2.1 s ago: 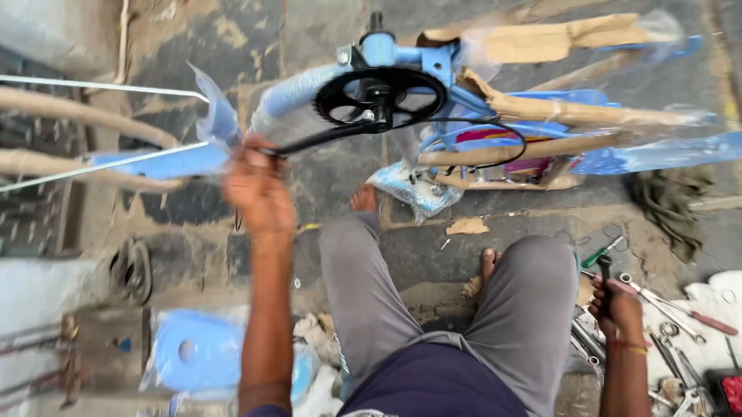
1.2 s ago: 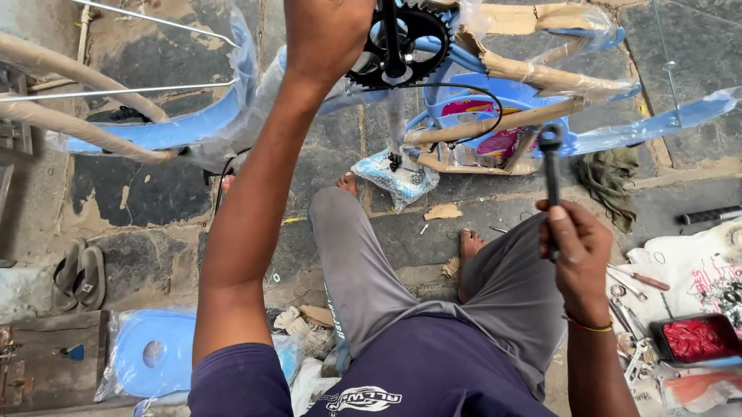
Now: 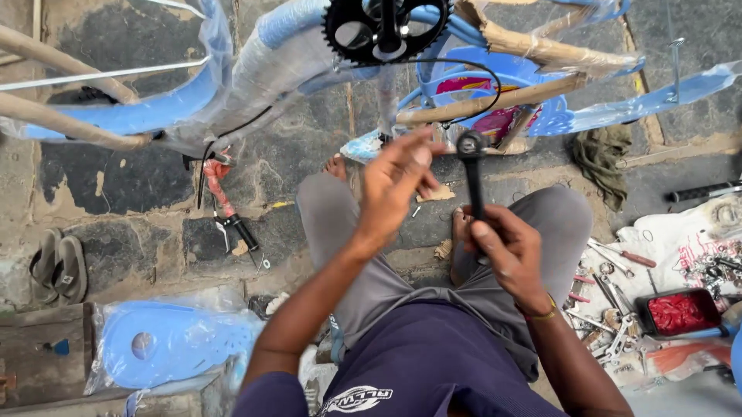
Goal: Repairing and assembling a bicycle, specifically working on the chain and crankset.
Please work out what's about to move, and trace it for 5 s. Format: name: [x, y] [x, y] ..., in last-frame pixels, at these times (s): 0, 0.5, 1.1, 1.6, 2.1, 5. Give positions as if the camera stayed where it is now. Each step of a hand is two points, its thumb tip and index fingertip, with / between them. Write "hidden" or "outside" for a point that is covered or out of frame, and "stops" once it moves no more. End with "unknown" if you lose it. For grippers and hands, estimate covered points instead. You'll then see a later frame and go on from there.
plain black crank arm: [474, 189] [291, 89] outside hidden hidden outside
left hand: [420, 147]/[428, 132] [290, 119]/[288, 70] outside unknown
right hand: [482, 224]/[469, 211] [434, 211]/[437, 184] [431, 222]/[433, 191] [422, 198]/[428, 197] [448, 233]/[456, 220] unknown

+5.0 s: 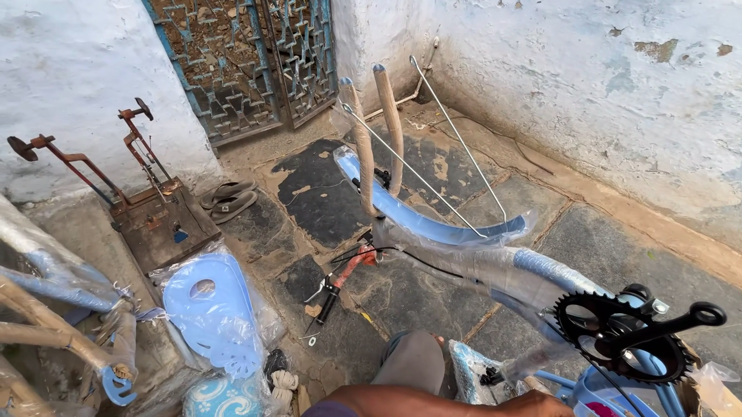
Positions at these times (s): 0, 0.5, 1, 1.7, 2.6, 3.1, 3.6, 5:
plain black crank arm: [635, 294] [635, 294] [635, 294] [657, 325] [659, 332] [649, 316] [631, 278] hidden
small metal cotter pin: hidden hidden hidden [638, 334] [622, 334] hidden hidden hidden
left hand: outside [560, 413]/[552, 414] [568, 315]/[561, 328] [659, 328]/[661, 324] [662, 332]/[660, 327] [636, 307]/[648, 305] [612, 280]/[629, 274] [637, 281]/[624, 282]

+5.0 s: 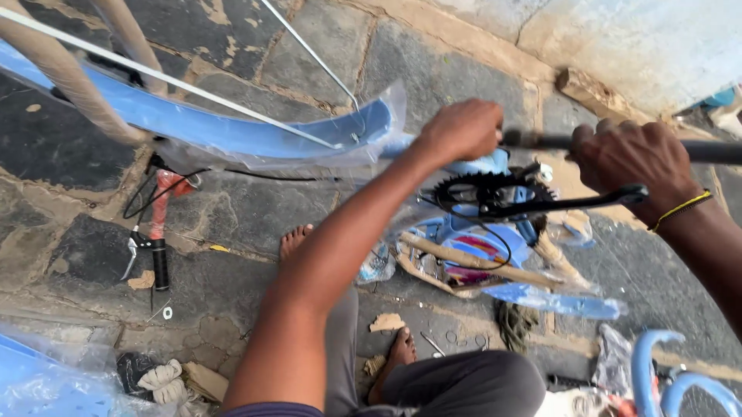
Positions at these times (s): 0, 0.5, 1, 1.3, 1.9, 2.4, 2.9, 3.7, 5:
black chainring with crank arm: [493, 195] [489, 203] [463, 210] [459, 213] [458, 209] [457, 205] [472, 215] [460, 187] [494, 205]
steel-headed hammer: [603, 144] [737, 87] [590, 123] [721, 49] [603, 126] [636, 196] [671, 268] hidden hidden
small metal cotter pin: hidden hidden hidden hidden hidden hidden hidden [463, 110] [492, 140]
left hand: [503, 132]/[487, 136] [443, 182]/[437, 203] [389, 199]/[387, 220] [386, 203]/[383, 223] [392, 200]/[391, 219] [391, 199]/[389, 219] [384, 210]/[382, 218] [421, 250]/[444, 278] [478, 248]/[467, 247]
right hand: [592, 151]/[609, 156] [671, 125]/[694, 149] [562, 147]/[579, 166] [670, 153]/[698, 148] [577, 152]/[598, 178] [696, 170]/[716, 158] [625, 275]/[635, 298] [474, 365]/[478, 369] [520, 147]/[520, 134]

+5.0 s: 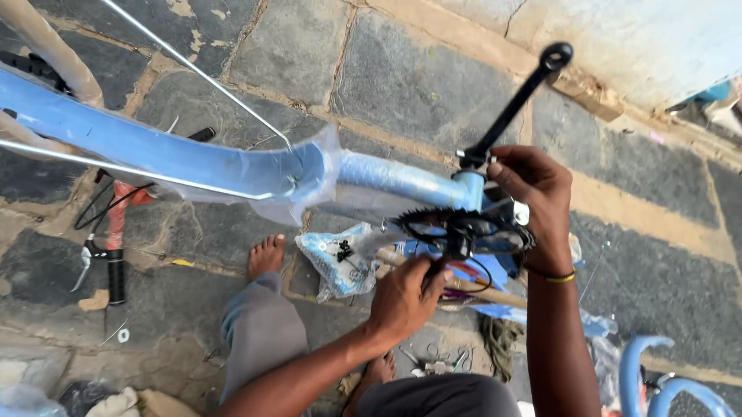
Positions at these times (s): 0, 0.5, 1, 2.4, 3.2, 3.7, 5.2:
black chainring with crank arm: [464, 231] [453, 220] [454, 217] [481, 220] stops
plain black crank arm: [516, 104] [516, 104] [516, 104] hidden hidden [478, 103] [508, 71]
red-handled pliers: hidden hidden hidden hidden outside [530, 406] [533, 153]
left hand: [448, 273]/[438, 270] [436, 264]/[432, 257] [437, 263]/[434, 260] outside [240, 296]/[217, 277] [491, 105]/[474, 65] [488, 117]/[467, 128]
right hand: [496, 166]/[498, 152] [477, 159]/[482, 149] [487, 136]/[474, 149] outside outside/[404, 412] [513, 416]/[510, 408] [549, 175]/[570, 171]

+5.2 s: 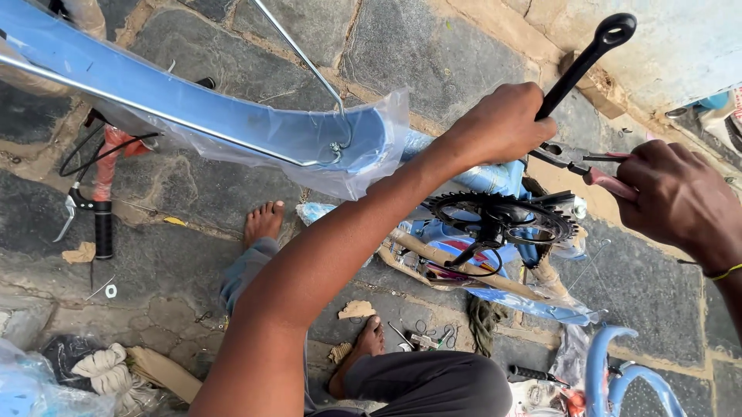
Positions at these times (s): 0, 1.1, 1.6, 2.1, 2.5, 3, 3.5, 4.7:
plain black crank arm: [574, 75] [574, 136] stops
red-handled pliers: [591, 168] [538, 341] hidden hidden hidden hidden hidden hidden
small metal cotter pin: hidden hidden hidden hidden hidden [426, 211] [436, 202] [430, 193]
left hand: [548, 125]/[520, 134] [624, 224]/[628, 198] [604, 214]/[590, 201] [629, 234]/[646, 239] [586, 221]/[558, 218] [425, 205]/[426, 205] [428, 198]/[422, 205] [417, 187]/[420, 195]
right hand: [599, 189]/[620, 186] [523, 352]/[533, 345] [423, 411]/outside [520, 365]/[517, 362] [654, 387]/[661, 378] [620, 250]/[629, 240] [621, 236]/[618, 225] [620, 260]/[631, 255]

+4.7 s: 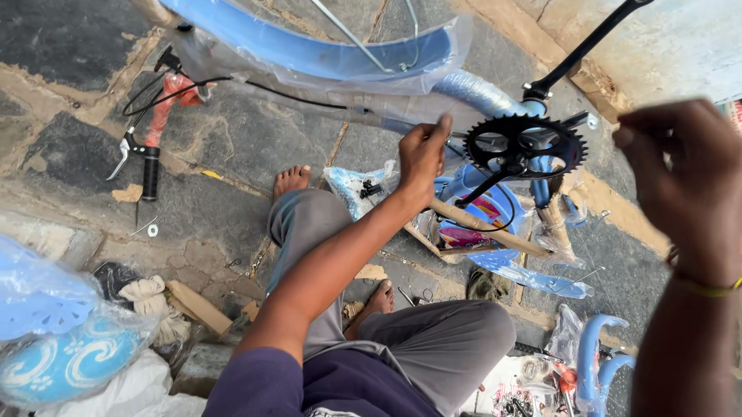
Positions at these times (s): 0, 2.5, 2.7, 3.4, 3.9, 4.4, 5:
left hand: [444, 127]/[445, 137] outside outside outside outside/[175, 393] outside [332, 197]/[323, 186]

